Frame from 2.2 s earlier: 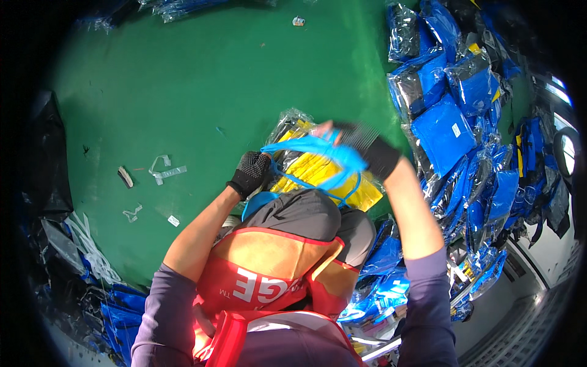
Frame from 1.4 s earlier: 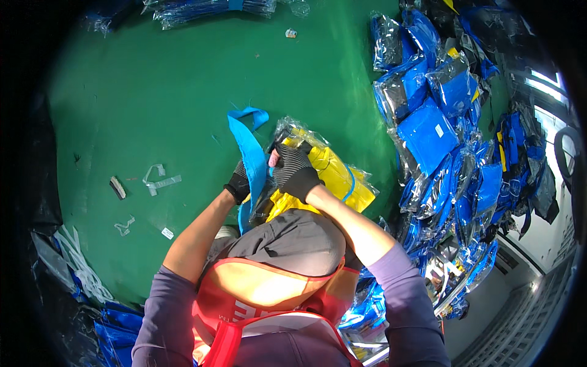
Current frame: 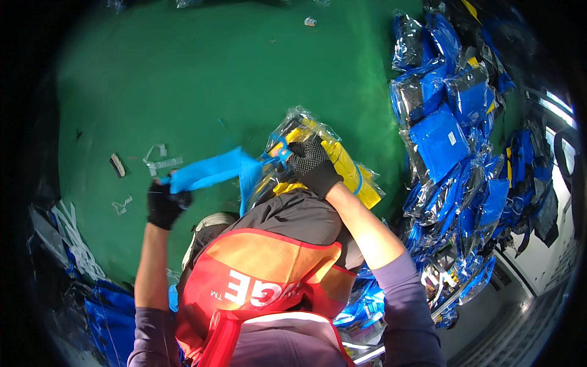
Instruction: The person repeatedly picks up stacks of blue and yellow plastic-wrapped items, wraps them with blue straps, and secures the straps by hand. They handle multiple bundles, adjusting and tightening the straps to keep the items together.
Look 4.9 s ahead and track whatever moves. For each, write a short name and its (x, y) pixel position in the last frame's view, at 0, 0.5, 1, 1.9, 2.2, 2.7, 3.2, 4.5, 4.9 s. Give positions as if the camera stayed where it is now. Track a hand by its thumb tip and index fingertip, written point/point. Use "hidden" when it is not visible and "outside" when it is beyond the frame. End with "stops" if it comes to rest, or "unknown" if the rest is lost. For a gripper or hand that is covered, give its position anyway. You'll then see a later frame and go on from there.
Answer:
bundle of yellow plastic-wrapped items: (319, 165) (319, 165) (319, 165) (319, 165) (319, 165) (319, 165) (319, 165) (320, 199) (321, 204)
blue fabric strap: (248, 165) (281, 171) (280, 160) (275, 155) (266, 162) (269, 168) (252, 154) (269, 151) (274, 159)
left hand: (164, 178)/(177, 178) (273, 170)/(278, 162) (273, 170)/(277, 156) (273, 163)/(280, 145) (257, 160)/(261, 154) (261, 139)/(253, 143) (250, 107)/(251, 115) (219, 131)/(222, 129) (262, 169)/(265, 159)
right hand: (283, 153)/(280, 154) (282, 169)/(280, 164) (284, 148)/(284, 139) (285, 159)/(285, 153) (282, 162)/(285, 159) (318, 186)/(317, 186) (259, 178)/(255, 177) (346, 214)/(344, 213) (340, 201)/(349, 199)

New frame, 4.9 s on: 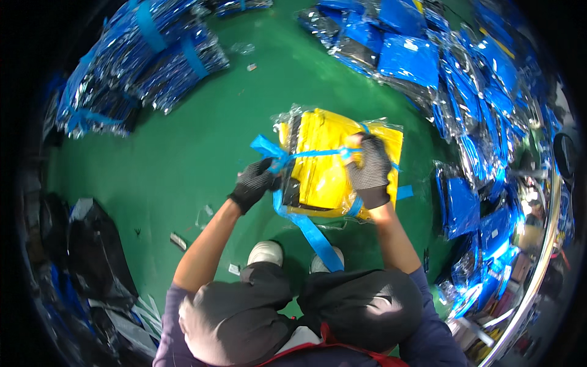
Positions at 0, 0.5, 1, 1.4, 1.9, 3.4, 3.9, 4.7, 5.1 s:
blue fabric strap: (283, 160) (301, 171) (293, 155) (293, 155) (293, 155) (293, 155) (293, 155) (293, 155) (301, 155)
pink finger cot: (249, 154) (249, 154) (260, 166) (269, 175) (279, 182) (268, 181) (269, 182) (271, 183) hidden
left hand: (277, 171)/(280, 168) (305, 165)/(303, 157) (234, 181)/(228, 176) (258, 176)/(259, 173) (270, 185)/(276, 183) (280, 203)/(274, 186) (283, 219)/(281, 201) (279, 200)/(273, 188) (288, 202)/(284, 191)
right hand: (350, 149)/(355, 142) (405, 165)/(406, 156) (352, 168)/(365, 150) (281, 197)/(280, 179) (293, 204)/(284, 187) (278, 230)/(282, 179) (276, 231)/(287, 195) (281, 235)/(279, 184) (313, 226)/(310, 202)

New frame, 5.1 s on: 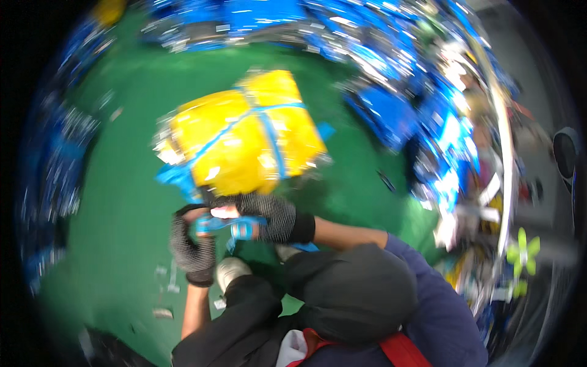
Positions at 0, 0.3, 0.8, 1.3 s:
blue fabric strap: (188, 171) (178, 174) (188, 174) (181, 181)
small black thread snips: (386, 181) (385, 177) (383, 171) (204, 213)
left hand: (205, 224)/(196, 215) (181, 180)/(177, 166) (173, 209)/(182, 204) (162, 229)/(177, 224)
right hand: (241, 233)/(225, 210) (384, 173)/(387, 166) (379, 164)/(380, 159) (206, 209)/(212, 230)

